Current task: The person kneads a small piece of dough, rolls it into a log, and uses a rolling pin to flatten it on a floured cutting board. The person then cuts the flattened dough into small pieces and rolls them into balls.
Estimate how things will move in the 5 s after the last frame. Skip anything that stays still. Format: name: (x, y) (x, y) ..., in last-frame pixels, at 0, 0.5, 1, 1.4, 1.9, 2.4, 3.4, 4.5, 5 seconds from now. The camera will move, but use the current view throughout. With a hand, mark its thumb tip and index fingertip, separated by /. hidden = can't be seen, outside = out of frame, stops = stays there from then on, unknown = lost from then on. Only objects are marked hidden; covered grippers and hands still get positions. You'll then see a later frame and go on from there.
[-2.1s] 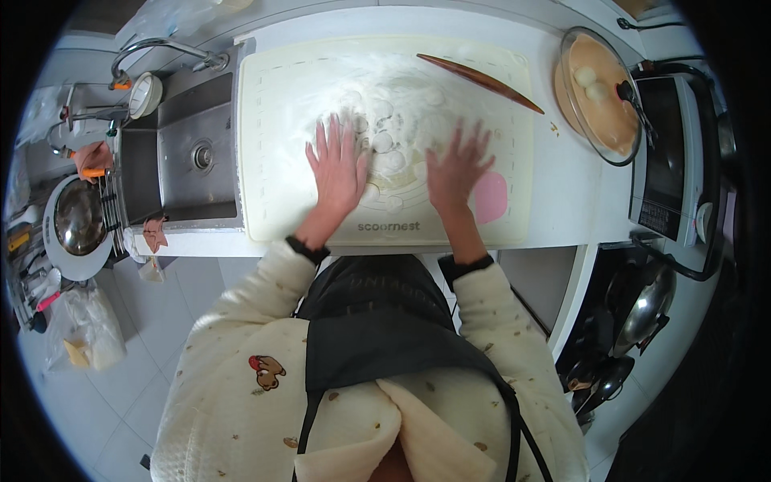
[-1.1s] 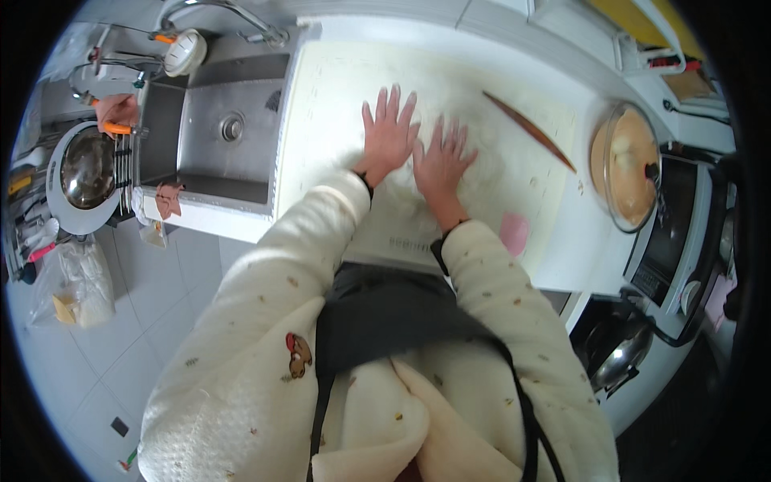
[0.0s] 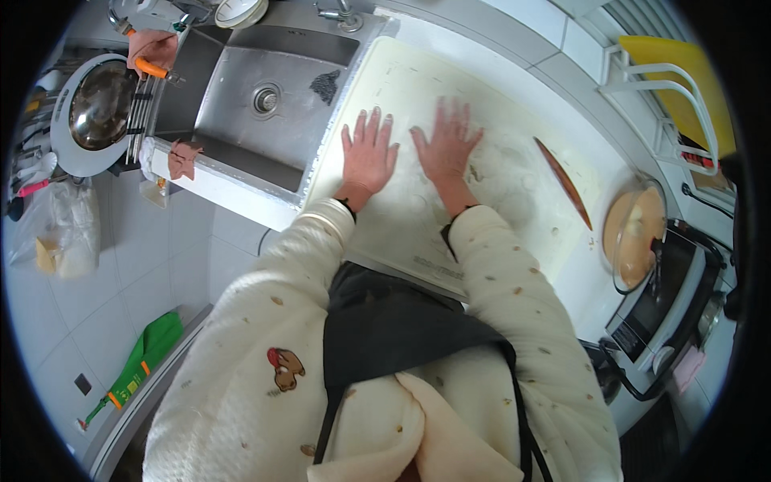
tapered wooden rolling pin: (565, 181) (565, 181) (565, 181) (565, 181) (565, 181) (565, 182) (580, 188) stops
left hand: (395, 147)/(388, 119) (394, 148)/(389, 120) (393, 145)/(388, 118) (389, 138)/(385, 111) (381, 137)/(378, 111) (381, 138)/(379, 111) (383, 143)/(382, 114) (387, 148)/(383, 121) (385, 149)/(380, 120)
right hand: (413, 130)/(441, 99) (386, 172)/(407, 136) (403, 202)/(426, 167) (438, 207)/(474, 176) (433, 203)/(469, 174) (506, 159)/(543, 156) (500, 140)/(533, 122) (424, 128)/(455, 98) (401, 135)/(436, 104)

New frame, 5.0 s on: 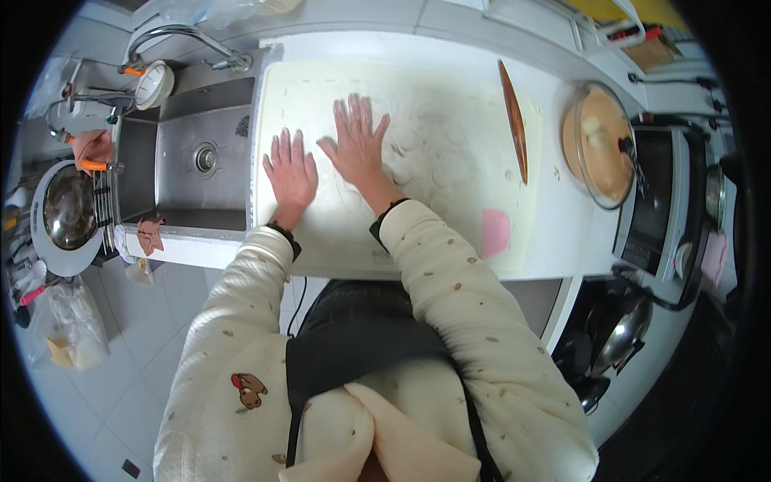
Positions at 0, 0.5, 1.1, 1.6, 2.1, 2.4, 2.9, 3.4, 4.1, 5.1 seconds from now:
tapered wooden rolling pin: (516, 120) (516, 120) (516, 120) (516, 120) (516, 120) (516, 120) (508, 117) (498, 118) stops
left hand: (311, 164)/(297, 139) (354, 170)/(343, 143) (371, 201)/(365, 173) (362, 212)/(357, 185) (403, 171)/(392, 138) (398, 144)/(396, 114) (373, 101)/(363, 96) (352, 154)/(349, 134) (347, 158)/(341, 141) (337, 174)/(338, 163)
right hand: (318, 145)/(337, 102) (409, 152)/(443, 128) (428, 170)/(461, 146) (374, 203)/(395, 165) (402, 178)/(432, 143) (392, 157)/(408, 121) (490, 115)/(505, 109) (383, 139)/(387, 115) (406, 118)/(404, 111) (374, 139)/(360, 133)

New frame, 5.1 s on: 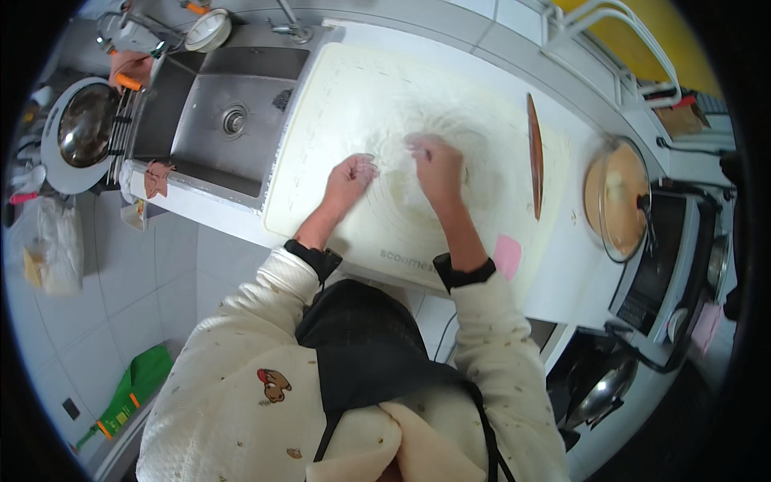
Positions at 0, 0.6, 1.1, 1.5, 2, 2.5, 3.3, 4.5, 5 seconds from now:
tapered wooden rolling pin: (536, 155) (536, 155) (536, 155) (531, 157) (428, 215) (417, 221) (417, 230) (427, 219) (432, 223)
small flattened dough piece: hidden hidden hidden (440, 214) (425, 220) (410, 226) (408, 229) (416, 226) (417, 230)
left hand: (369, 163)/(373, 154) (413, 158)/(417, 133) (434, 178)/(442, 146) (447, 217)/(462, 186) (387, 229)/(394, 213) (381, 220)/(378, 197) (395, 243)/(388, 196) (398, 234)/(390, 188) (400, 240)/(396, 193)
right hand: (420, 137)/(408, 127) (427, 165)/(452, 135) (475, 158)/(505, 142) (521, 182)/(534, 164) (459, 238)/(457, 222) (449, 234)/(442, 216) (419, 249)/(445, 212) (427, 246)/(460, 211) (432, 252)/(466, 215)

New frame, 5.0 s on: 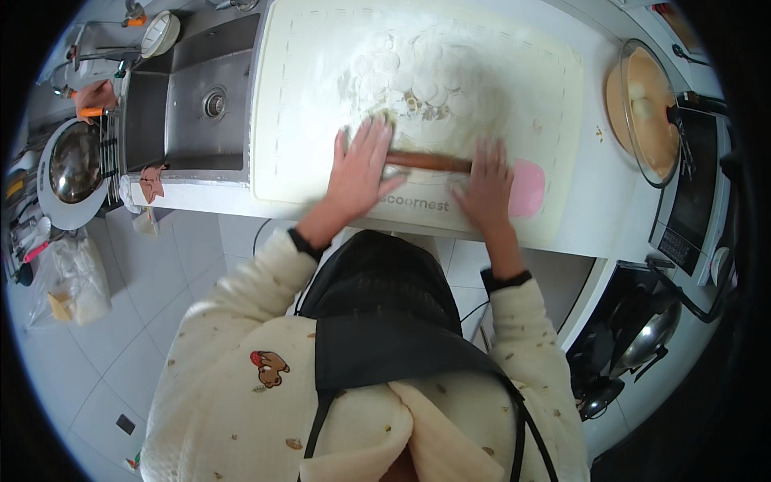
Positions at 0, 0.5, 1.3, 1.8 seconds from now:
tapered wooden rolling pin: (431, 161) (422, 182) (431, 186) (464, 196)
small flattened dough piece: (417, 172) (414, 177) (415, 148) (389, 151)
left hand: (401, 186)/(384, 136) (397, 204)/(384, 155) (402, 138)/(397, 143) (374, 142)/(365, 136)
right hand: (442, 194)/(471, 146) (435, 200)/(458, 156) (453, 194)/(452, 178) (483, 225)/(493, 204)

